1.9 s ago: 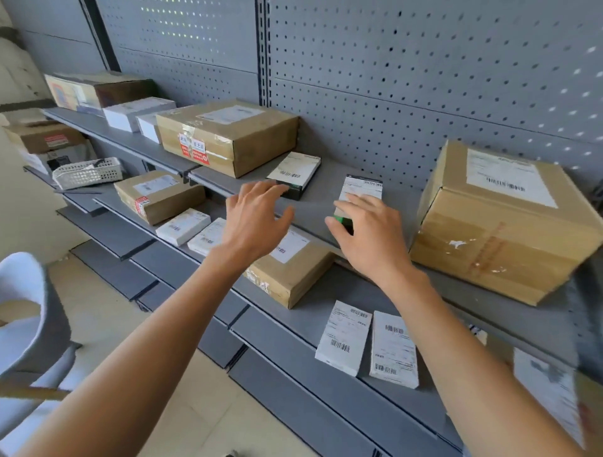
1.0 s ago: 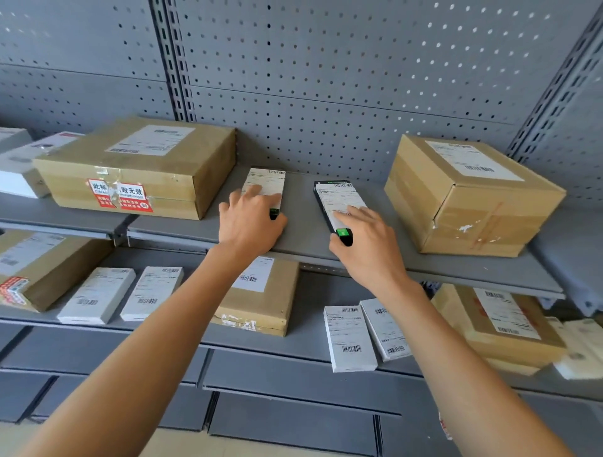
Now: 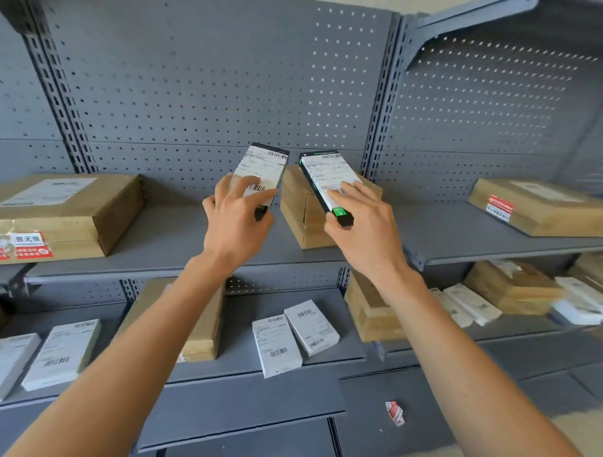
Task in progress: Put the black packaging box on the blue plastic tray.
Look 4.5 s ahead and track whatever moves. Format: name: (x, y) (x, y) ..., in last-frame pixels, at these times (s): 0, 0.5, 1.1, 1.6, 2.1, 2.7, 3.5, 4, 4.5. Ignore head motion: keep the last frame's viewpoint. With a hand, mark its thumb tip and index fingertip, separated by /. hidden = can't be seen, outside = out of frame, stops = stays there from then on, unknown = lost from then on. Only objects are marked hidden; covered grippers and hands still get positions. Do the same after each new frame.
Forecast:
black box with white label: (260, 174) (423, 225) (590, 279) outside outside outside outside outside outside
black box with white label and green mark: (332, 183) (518, 243) outside outside outside outside outside outside outside
left hand: (266, 213)/(275, 195) (423, 268)/(438, 253) (581, 320)/(598, 311) outside outside outside outside outside outside
right hand: (336, 216)/(334, 204) (528, 286)/(525, 266) outside outside outside outside outside outside outside

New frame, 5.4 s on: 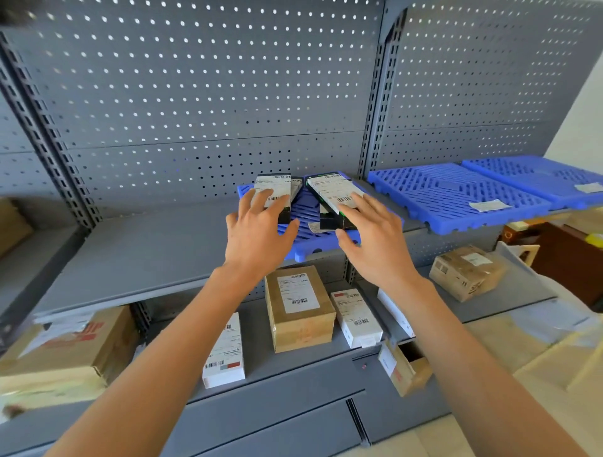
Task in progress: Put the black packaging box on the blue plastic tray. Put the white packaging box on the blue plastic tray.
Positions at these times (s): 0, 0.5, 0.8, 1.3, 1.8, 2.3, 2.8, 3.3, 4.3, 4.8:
black box with white label: (273, 195) (259, 205) (259, 205) hidden hidden hidden hidden hidden hidden hidden
black box with white label and green mark: (336, 195) (327, 208) (327, 208) hidden hidden hidden hidden hidden hidden hidden
left hand: (294, 221)/(284, 196) (179, 292)/(173, 254) outside outside unknown
right hand: (341, 231)/(340, 206) (245, 288)/(247, 256) (44, 391)/(59, 341) outside unknown

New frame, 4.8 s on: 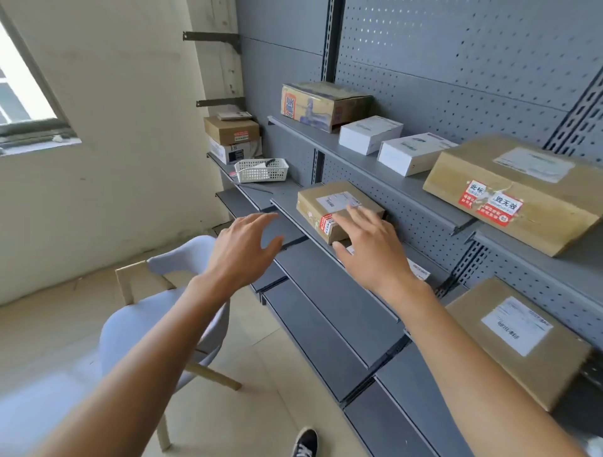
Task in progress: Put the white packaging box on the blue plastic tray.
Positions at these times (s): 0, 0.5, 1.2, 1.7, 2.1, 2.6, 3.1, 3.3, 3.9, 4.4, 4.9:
white box with shipping label: (370, 134) (370, 134) (370, 134) (363, 124) (353, 128) (353, 128) (349, 104) (364, 97) (536, 201) outside hidden
white box with red stripe and product picture: (416, 153) (416, 153) (416, 153) (404, 142) (393, 145) (394, 148) (398, 117) (424, 116) outside hidden hidden
left hand: (282, 233)/(276, 209) (319, 172)/(316, 152) (370, 143)/(376, 125) (362, 147)/(369, 133) (356, 146)/(359, 135) (353, 149)/(361, 136) (349, 127)/(355, 112) (363, 123)/(370, 105) (508, 249)/(535, 219) outside unknown
right hand: (338, 243)/(337, 217) (359, 174)/(363, 154) (388, 159)/(402, 139) (381, 161)/(394, 151) (369, 159)/(389, 149) (369, 164)/(389, 152) (374, 136)/(395, 122) (395, 138)/(420, 121) outside unknown

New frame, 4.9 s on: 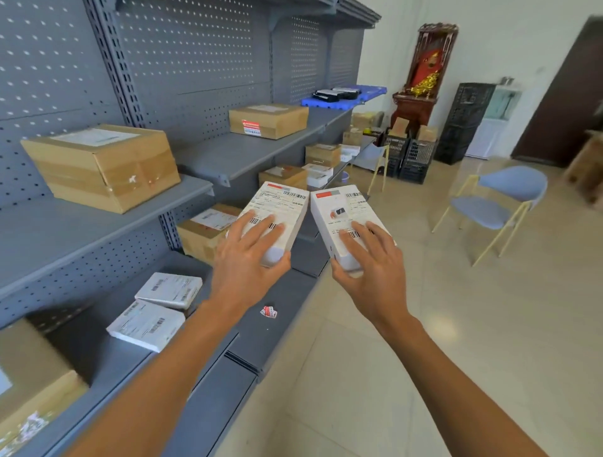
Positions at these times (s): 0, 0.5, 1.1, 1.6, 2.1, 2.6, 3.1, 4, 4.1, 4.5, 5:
white box with shipping label: (272, 219) (333, 190) (413, 177) (415, 168) (393, 141) (400, 133) (416, 119) (397, 98) (395, 97) (392, 87) (378, 80)
white box with red stripe and product picture: (348, 222) (397, 204) (468, 192) (462, 181) (434, 154) (435, 143) (445, 127) (420, 107) (416, 105) (407, 95) (392, 86)
left hand: (283, 250)/(277, 228) (337, 214)/(333, 198) (413, 199)/(409, 185) (416, 186)/(412, 175) (394, 155)/(391, 147) (401, 146)/(398, 139) (415, 131)/(413, 123) (398, 106)/(396, 101) (396, 105)/(394, 99) (393, 95)/(390, 90) (382, 85)/(376, 82)
right hand: (335, 261)/(346, 233) (381, 229)/(392, 213) (453, 209)/(463, 197) (450, 196)/(459, 185) (424, 166)/(431, 157) (426, 153)/(432, 145) (438, 134)/(444, 127) (415, 113)/(419, 107) (412, 111)/(416, 105) (406, 100)/(409, 94) (395, 91)/(395, 86)

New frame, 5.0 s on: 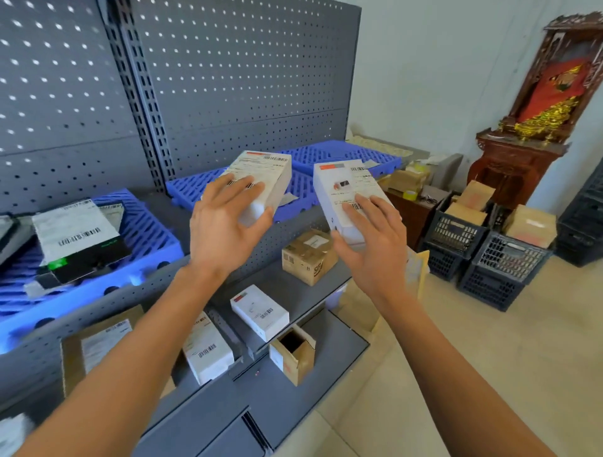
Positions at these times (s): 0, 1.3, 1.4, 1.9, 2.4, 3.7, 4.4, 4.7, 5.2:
white box with shipping label: (254, 185) (215, 179) stops
white box with red stripe and product picture: (351, 196) (283, 167) (283, 167) (294, 182) stops
white box with red-grey stripe and barcodes: (206, 348) (206, 348) (206, 348) (206, 348) (206, 348) (206, 348) (205, 344) (208, 348) (224, 364)
white box with red-grey stripe: (260, 312) (260, 312) (260, 312) (260, 312) (260, 312) (260, 312) (260, 313) (262, 318) (272, 326)
left hand: (266, 208)/(256, 188) (242, 185)/(227, 168) (242, 186)/(227, 168) (249, 197)/(238, 183) (261, 237)/(257, 233) (232, 351)/(213, 340) (239, 355)/(215, 342) (240, 367)/(219, 348) (255, 388)/(235, 364)
right hand: (337, 229)/(348, 206) (279, 188)/(279, 174) (279, 188)/(279, 173) (290, 199)/(289, 176) (307, 226)/(301, 208) (278, 332)/(271, 318) (263, 344)/(263, 322) (271, 347)/(268, 329) (285, 350)/(279, 334)

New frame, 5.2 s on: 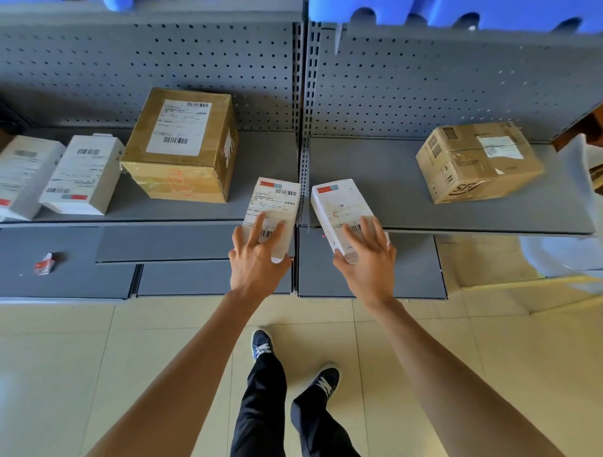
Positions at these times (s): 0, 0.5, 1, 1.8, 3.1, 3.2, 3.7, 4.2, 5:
white box with red-grey stripe and barcodes: (271, 216) (270, 235) (255, 276) (283, 87) outside outside outside stops
white box with red-grey stripe: (345, 216) (361, 233) (397, 270) (553, 85) outside outside outside stops
left hand: (285, 261)/(281, 225) (283, 298)/(282, 255) (267, 381)/(260, 332) unknown
right hand: (339, 252)/(346, 231) (356, 287)/(368, 259) (392, 387)/(415, 348) outside outside outside outside (462, 161)/(465, 95) outside/(10, 260)

